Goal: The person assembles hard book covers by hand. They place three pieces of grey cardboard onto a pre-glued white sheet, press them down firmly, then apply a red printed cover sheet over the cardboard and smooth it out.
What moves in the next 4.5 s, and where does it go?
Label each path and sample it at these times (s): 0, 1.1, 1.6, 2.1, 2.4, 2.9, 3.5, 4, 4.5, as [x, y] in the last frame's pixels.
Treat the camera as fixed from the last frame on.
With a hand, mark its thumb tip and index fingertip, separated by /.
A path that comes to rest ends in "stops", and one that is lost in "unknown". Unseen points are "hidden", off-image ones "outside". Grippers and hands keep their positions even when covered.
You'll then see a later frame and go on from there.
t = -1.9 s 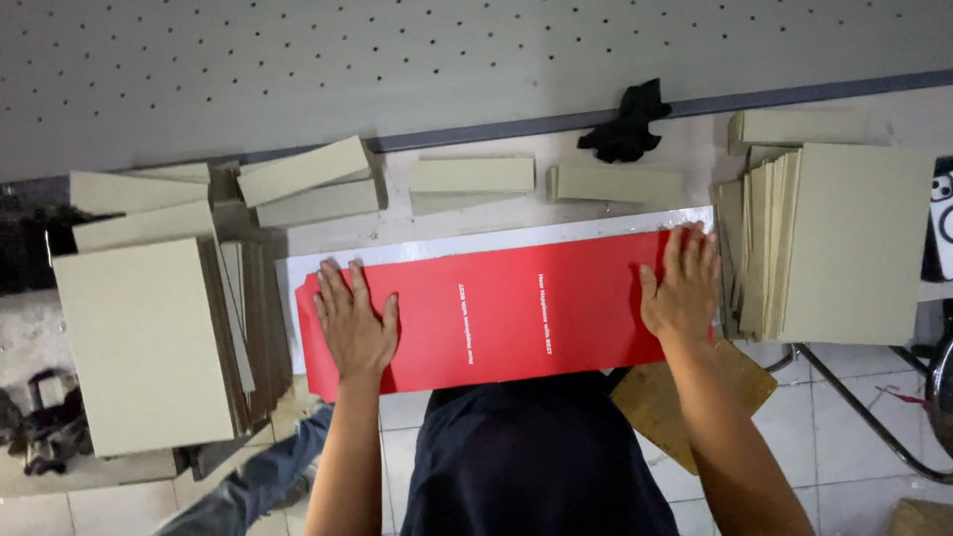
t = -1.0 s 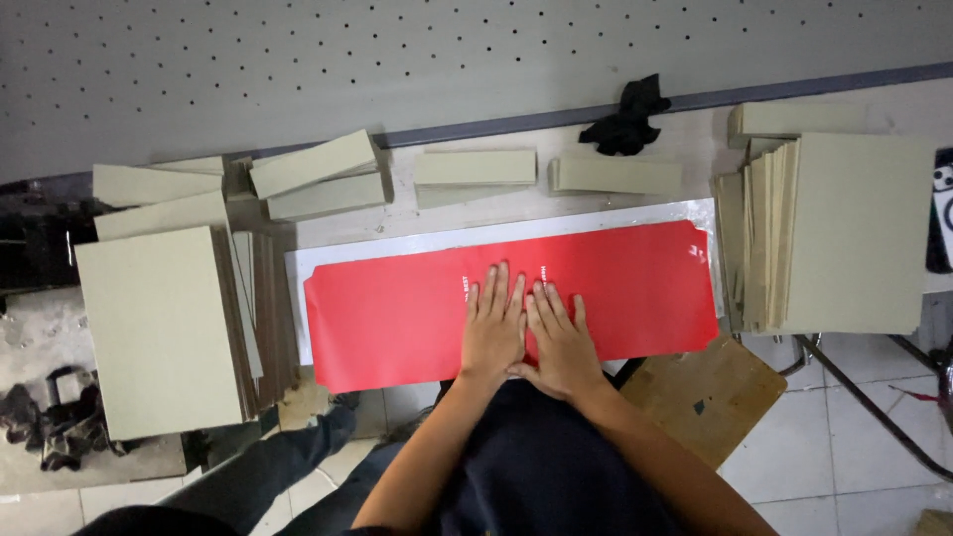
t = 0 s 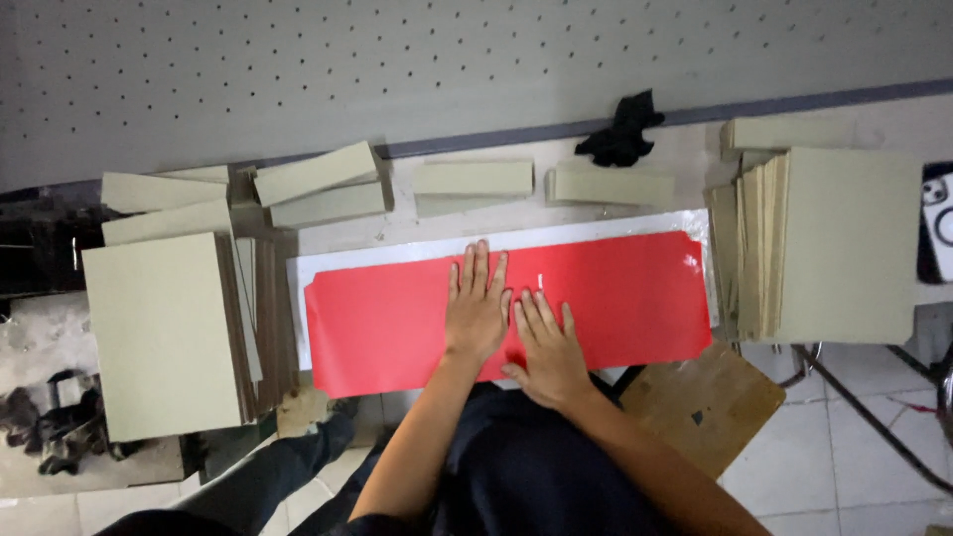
red printed cover sheet with grey boards attached: [509, 314] [507, 317] [500, 291] [487, 33] outside stops
large grey cardboard panel: [164, 337] [164, 337] [164, 337] [164, 337] [164, 337] [151, 365] [397, 348] stops
large grey cardboard panel: [849, 246] [849, 246] [849, 246] [849, 246] [849, 246] [850, 268] [627, 322] [623, 331] [622, 332]
left hand: [511, 293]/[505, 254] [362, 397]/[367, 382] [284, 362]/[275, 348] [195, 14]/outside [227, 261]/[129, 220] [214, 359]/[176, 330] [422, 387]/[440, 364] [409, 384]/[446, 368] [421, 379]/[445, 369]
right hand: [498, 369]/[515, 305] [663, 364]/[673, 350] [734, 291]/[754, 281] outside [764, 219]/[829, 187] [762, 296]/[811, 247] [632, 360]/[599, 350] [618, 362]/[596, 355] [618, 360]/[591, 353]

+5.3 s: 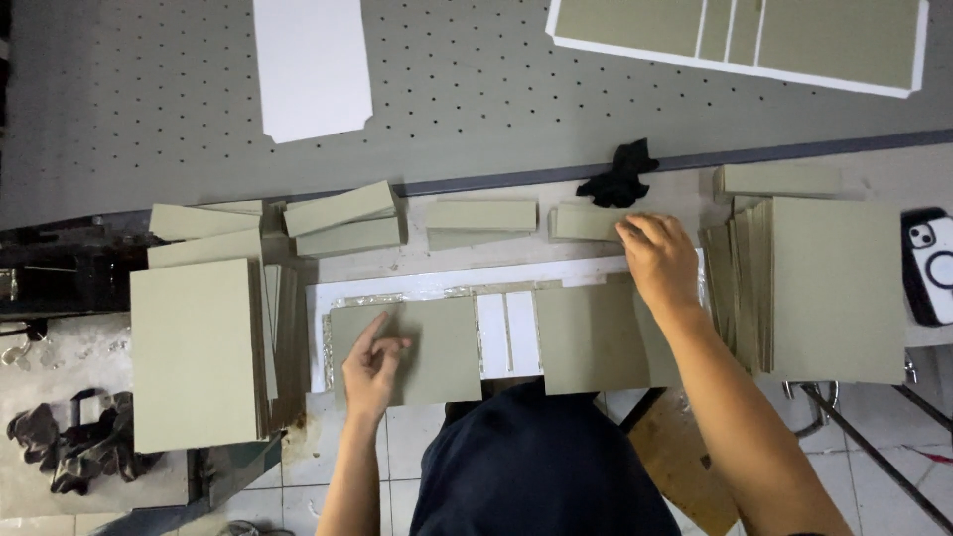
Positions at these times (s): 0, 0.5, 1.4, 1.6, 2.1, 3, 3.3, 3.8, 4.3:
red printed cover sheet with white back: [313, 63] [313, 63] [313, 63] [313, 63] [313, 63] [313, 63] [313, 63] [313, 63] outside
narrow grey cardboard strip: [608, 223] [553, 297] [530, 335] [532, 333] [534, 335] [537, 336] [535, 340] [533, 359] [533, 359]
narrow grey cardboard strip: [481, 216] [484, 204] [497, 334] [500, 334] [504, 338] [505, 338] [504, 342] [503, 360] [503, 360]
left hand: [396, 346]/[388, 314] [470, 224]/[483, 211] [491, 345]/[489, 320] [493, 342]/[493, 319] [485, 338]/[489, 315] [503, 335]/[497, 309] [504, 337]/[496, 311] [472, 341]/[466, 323] [429, 383]/[422, 370]
right hand: [628, 240]/[620, 228] [567, 320]/[562, 300] [529, 349]/[533, 347] [536, 362]/[537, 336] [513, 357]/[498, 328] [536, 351]/[528, 313] [531, 349]/[526, 310] [576, 138]/[582, 113] [598, 96]/[597, 64]

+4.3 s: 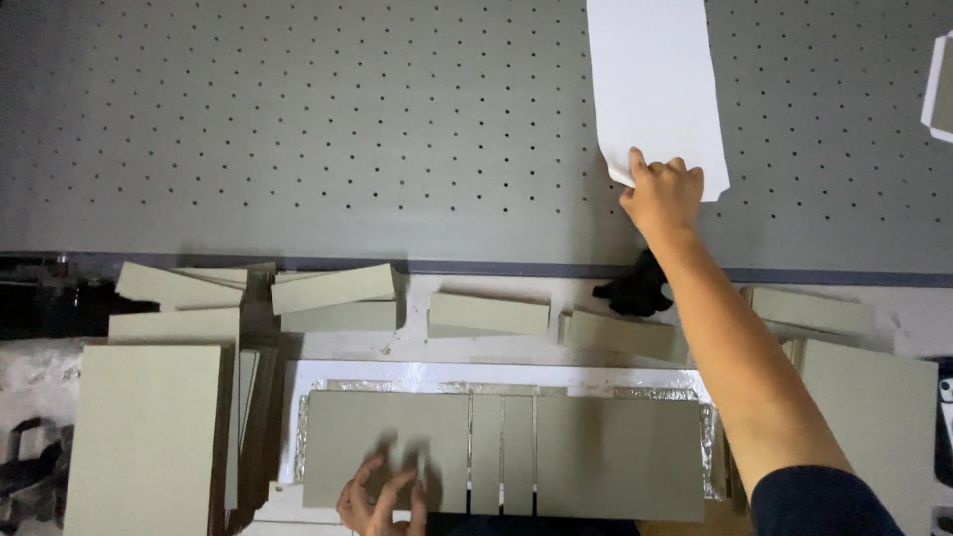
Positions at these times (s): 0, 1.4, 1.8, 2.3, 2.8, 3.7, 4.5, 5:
red printed cover sheet with white back: [655, 89] outside outside outside outside outside outside outside
left hand: [419, 487]/[414, 474] [347, 378]/[305, 389] [321, 470]/[327, 435] [332, 448]/[341, 414] [337, 449]/[346, 415] stops
right hand: [634, 192]/[638, 161] outside [744, 457]/[746, 424] [722, 443]/[717, 412] [725, 449]/[718, 418] [732, 449]/[732, 426] stops

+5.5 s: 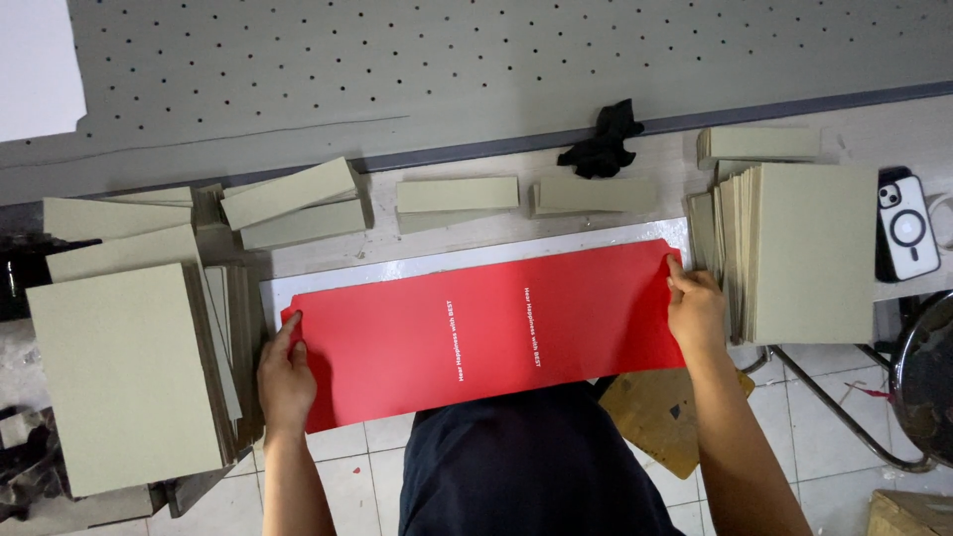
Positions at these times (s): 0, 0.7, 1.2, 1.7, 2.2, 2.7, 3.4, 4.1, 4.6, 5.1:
red printed cover sheet with white back: [493, 333] [492, 321] [492, 316] [487, 318] [487, 312] [488, 320] [491, 319] [496, 329] [489, 328] [483, 329]
left hand: [295, 344]/[297, 313] [318, 332]/[295, 305] [383, 296]/[344, 254] [358, 292]/[306, 261] [479, 278]/[468, 239] [388, 357]/[358, 321] [497, 306]/[490, 263] [495, 321]/[491, 278] [372, 372]/[355, 333] [345, 409]/[358, 366]
right hand: [673, 279]/[669, 259] [680, 273]/[703, 228] [581, 270]/[598, 226] [628, 260]/[673, 229] [486, 353]/[507, 296] [622, 308]/[655, 268] [535, 320]/[548, 271] [497, 297]/[514, 251] [573, 347]/[591, 297] [604, 369]/[615, 330]

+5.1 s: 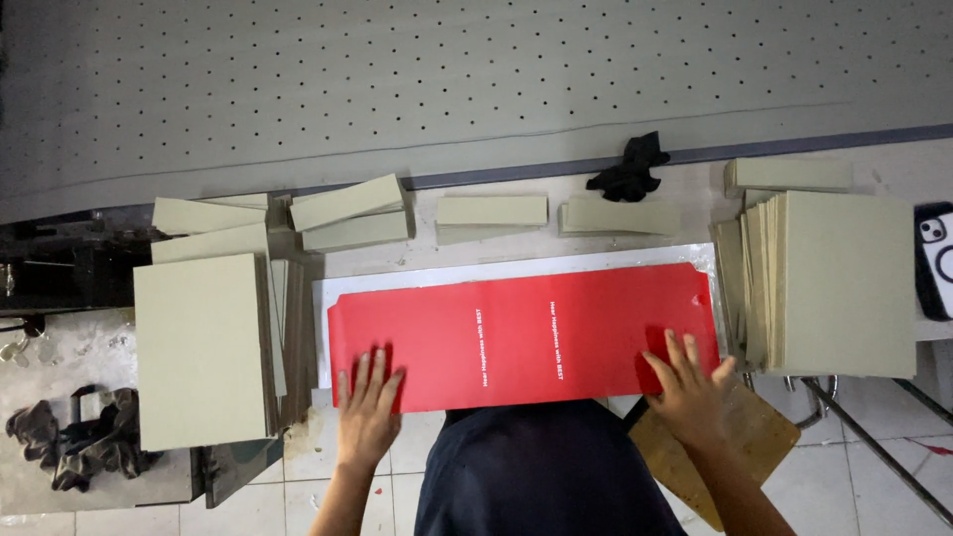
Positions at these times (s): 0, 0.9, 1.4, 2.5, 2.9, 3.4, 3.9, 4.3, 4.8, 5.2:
red printed cover sheet with white back: [520, 338] outside [709, 88] stops
large grey cardboard panel: hidden [387, 3] [601, 85] stops
large grey cardboard panel: hidden outside [811, 81] stops
narrow grey cardboard strip: hidden outside [712, 79] stops
narrow grey cardboard strip: hidden [508, 0] [683, 79] stops
large grey cardboard panel: [200, 351] [200, 351] [183, 369] [420, 364] [414, 366] [416, 362] [414, 362] [414, 362] [418, 341] [418, 341]
large grey cardboard panel: [850, 284] [841, 301] [835, 311] [633, 352] [636, 353] [638, 353] [634, 349] [628, 344] [648, 318] [648, 318]
left hand: [384, 409]/[401, 367] [282, 19]/outside [272, 372]/[212, 349] [431, 406]/[455, 398] [415, 402]/[445, 397] [416, 402]/[448, 396] [407, 409]/[443, 395] [424, 415]/[440, 391] [404, 363]/[390, 329] [480, 226]/[495, 210]
right hand: [638, 393]/[650, 353] outside [752, 299]/[811, 266] [619, 394]/[600, 380] [625, 388]/[603, 378] [619, 388]/[607, 381] [612, 386]/[601, 377] [598, 378]/[590, 372] [612, 380]/[605, 332] [627, 228]/[618, 212]

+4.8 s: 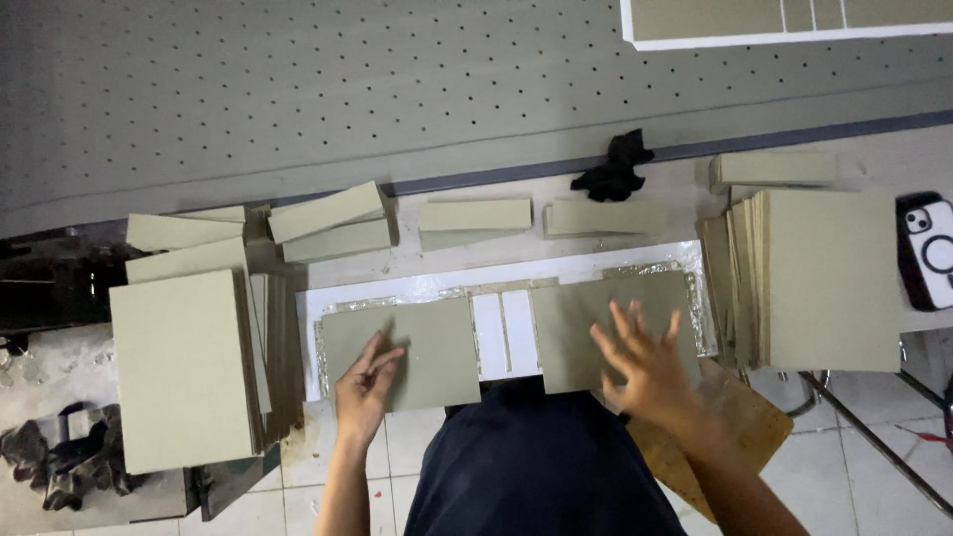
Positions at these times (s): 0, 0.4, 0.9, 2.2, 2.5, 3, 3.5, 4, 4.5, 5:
narrow grey cardboard strip: [475, 214] [477, 201] [479, 280] [499, 331] [498, 330] [503, 327] [503, 323] [502, 339] stops
narrow grey cardboard strip: [608, 217] [605, 203] [562, 299] [532, 327] [531, 326] [534, 323] [534, 321] [533, 336] stops
left hand: [393, 365]/[378, 331] [465, 223]/[479, 206] [467, 309]/[461, 298] [512, 338]/[508, 307] [512, 400]/[505, 306] [511, 390]/[504, 305] [503, 327]/[503, 297] [453, 337]/[423, 304] stops
right hand: [602, 373]/[593, 326] [613, 221]/[603, 204] [576, 311]/[582, 291] [537, 339]/[524, 312] [535, 335]/[527, 311] [533, 330]/[527, 303] [536, 328]/[529, 299] [574, 315]/[580, 300] stops

